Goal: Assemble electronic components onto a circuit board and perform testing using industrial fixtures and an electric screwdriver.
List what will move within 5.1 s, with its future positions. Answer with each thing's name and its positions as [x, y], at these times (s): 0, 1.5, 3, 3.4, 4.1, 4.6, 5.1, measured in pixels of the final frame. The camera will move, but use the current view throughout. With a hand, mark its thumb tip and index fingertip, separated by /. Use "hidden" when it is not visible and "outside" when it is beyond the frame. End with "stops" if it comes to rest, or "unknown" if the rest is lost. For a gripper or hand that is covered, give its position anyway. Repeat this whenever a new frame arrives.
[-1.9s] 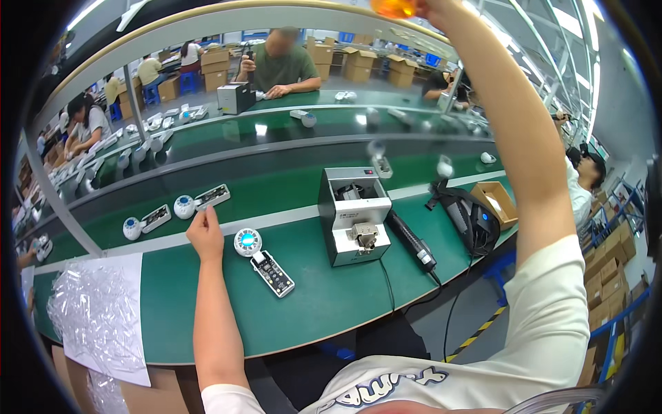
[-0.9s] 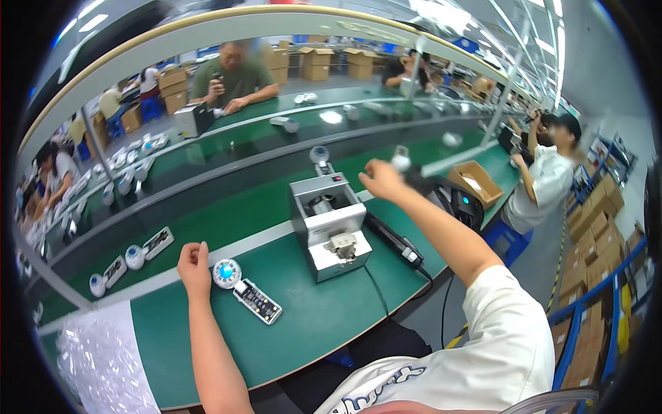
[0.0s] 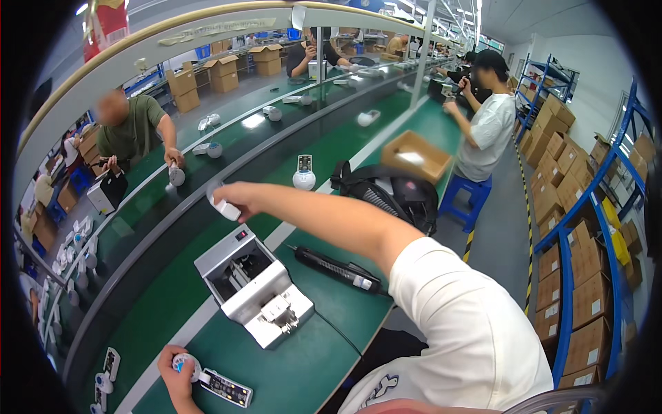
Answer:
black electric screwdriver: [337, 269] [337, 269] [336, 324] outside outside [404, 334] [419, 282]
white handheld fan with exposed circuit board: [211, 382] [220, 395] [203, 385] stops
white handheld fan with exposed circuit board: [223, 203] [214, 374] [214, 374] [214, 374] [214, 374] [214, 374] [212, 359]
left hand: [190, 361]/[184, 357] [211, 363]/[187, 343] [326, 399]/[303, 377] outside outside [408, 398]/[399, 380] [197, 346]/[174, 330]
right hand: [213, 207]/[219, 213] [279, 371]/[269, 349] [379, 341]/[353, 309] outside/[325, 406] [389, 406]/[361, 399] [424, 305]/[372, 276] [430, 249]/[399, 242]

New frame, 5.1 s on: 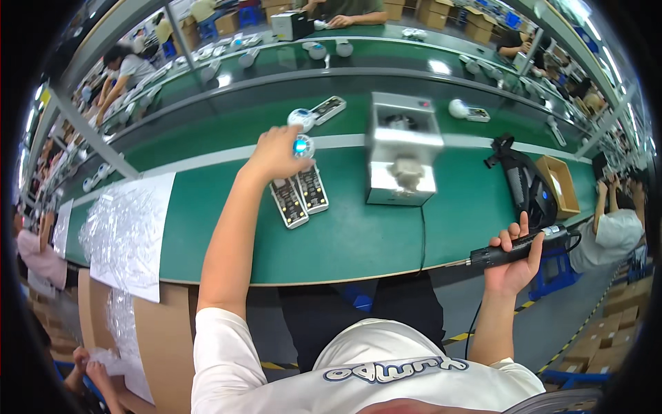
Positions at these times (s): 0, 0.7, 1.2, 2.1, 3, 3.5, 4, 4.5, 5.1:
black electric screwdriver: [515, 247] [495, 182] [461, 189] [422, 171] [461, 201] [452, 208] [481, 174] [459, 200] [444, 221]
white handheld fan with exposed circuit board: [308, 176] [369, 232] [370, 229] [369, 227] [367, 219] stops
left hand: [309, 155]/[302, 131] [359, 224]/[354, 196] [355, 221]/[351, 195] [357, 220]/[354, 193] [352, 210]/[348, 186] stops
right hand: [538, 232]/[523, 209] [459, 159]/[481, 145] [424, 178]/[441, 152] [381, 183]/[396, 157] [432, 197]/[441, 163] [422, 206]/[435, 176] [429, 166]/[450, 139] [422, 195]/[433, 155] [412, 223]/[420, 178]

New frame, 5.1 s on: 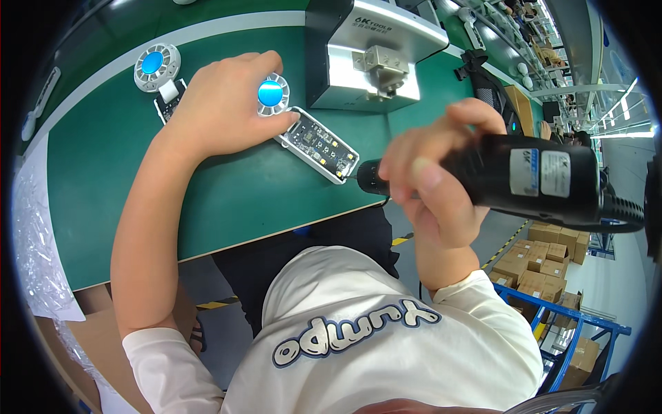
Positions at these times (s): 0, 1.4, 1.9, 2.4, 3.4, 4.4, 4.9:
black electric screwdriver: [482, 176] [499, 107] [428, 89] [492, 78] [481, 153] [450, 96] [434, 74]
white handheld fan with exposed circuit board: [167, 90] [167, 90] [167, 90] [167, 90] [173, 101] [300, 146] [303, 147]
white handheld fan with exposed circuit board: [305, 131] [300, 128] [274, 132] [293, 130] hidden hidden hidden
left hand: [282, 115]/[270, 79] [284, 115]/[268, 81] [284, 116]/[273, 80] [282, 118]/[265, 78] [166, 91]/[165, 53] [286, 134]/[293, 88] [287, 135]/[295, 90]
right hand: [425, 168]/[448, 90] [462, 79]/[477, 29] [335, 89]/[362, 33] [487, 69]/[477, 36] [499, 139]/[491, 124] [373, 90]/[396, 39] [361, 80]/[383, 42]

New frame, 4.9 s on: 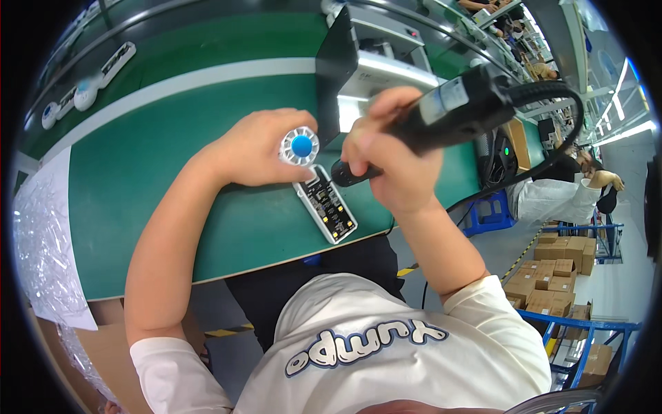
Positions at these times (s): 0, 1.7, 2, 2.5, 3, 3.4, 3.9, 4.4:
black electric screwdriver: [424, 124] [412, 171] [406, 167] [511, 148] [472, 178] [456, 182] [492, 139] [498, 156]
white handheld fan with exposed circuit board: [317, 186] [319, 186] [318, 186] [311, 184] [307, 169] [307, 171] [305, 171] [303, 165]
left hand: [302, 176]/[308, 135] [304, 174]/[304, 135] [304, 172]/[303, 133] [296, 168]/[298, 131] [291, 158]/[291, 121] [289, 156]/[290, 119] [293, 160]/[290, 123] [285, 153]/[283, 117]
right hand: [366, 133]/[383, 99] [366, 165]/[373, 111] [358, 163]/[367, 111] [466, 114]/[493, 86] [424, 169]/[445, 125] [403, 180]/[415, 135] [463, 107]/[490, 93] [475, 122]/[495, 100]

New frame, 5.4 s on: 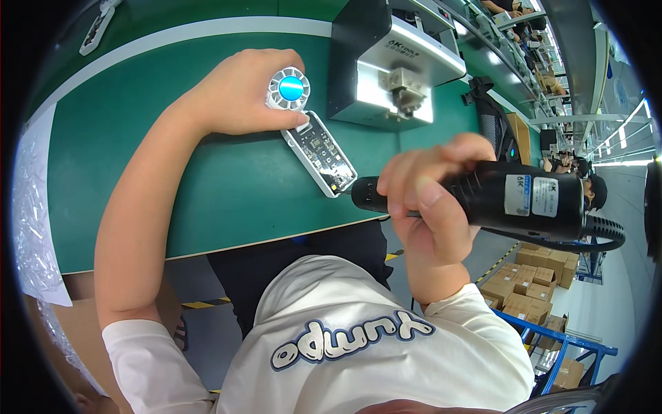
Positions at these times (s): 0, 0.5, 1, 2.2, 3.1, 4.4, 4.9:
black electric screwdriver: [472, 197] [484, 157] [458, 174] [454, 173] [520, 136] [539, 147] [521, 132]
white handheld fan with exposed circuit board: [309, 136] [279, 114] [176, 3] stops
white handheld fan with exposed circuit board: [99, 25] [99, 25] hidden [290, 143] [319, 167] [320, 167] [317, 160]
left hand: [293, 118]/[294, 77] [265, 90]/[261, 54] outside/[105, 11] [288, 124]/[316, 63] [301, 151]/[307, 103] [301, 153]/[305, 109] [301, 148]/[302, 104]
right hand: [430, 193]/[450, 135] [502, 154]/[496, 130] [468, 165]/[460, 155] [465, 157]/[456, 138] [486, 102]/[506, 79] [509, 106]/[535, 90] [502, 99]/[521, 92]

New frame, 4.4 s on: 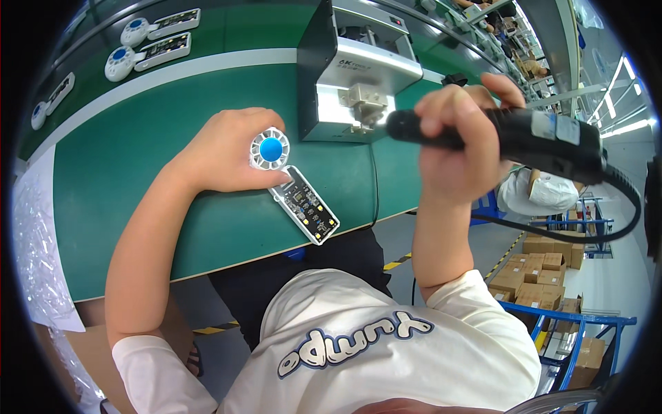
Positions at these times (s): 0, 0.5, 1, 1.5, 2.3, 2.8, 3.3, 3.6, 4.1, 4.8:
black electric screwdriver: [494, 135] [474, 124] [413, 174] [396, 165] [488, 135] [452, 183] [437, 172] [496, 131] [446, 189] [422, 203]
white handheld fan with exposed circuit board: [294, 189] [284, 183] [269, 195] [262, 196] [283, 188] [279, 178] [283, 180] [288, 174] [274, 172] [272, 172]
left hand: [279, 178]/[278, 137] [279, 174]/[275, 133] [278, 172]/[276, 131] [282, 172]/[278, 132] [274, 168]/[270, 130] [265, 155]/[261, 119] [263, 157]/[261, 121] [261, 157]/[260, 120] [262, 150]/[258, 113] [264, 150]/[258, 115]
right hand: [454, 101]/[483, 78] [449, 96]/[469, 84] [375, 168]/[384, 106] [347, 160]/[353, 106] [458, 96]/[481, 77] [412, 170]/[435, 127] [387, 173]/[392, 132] [452, 92]/[483, 76] [409, 183]/[424, 126] [370, 209]/[384, 151]

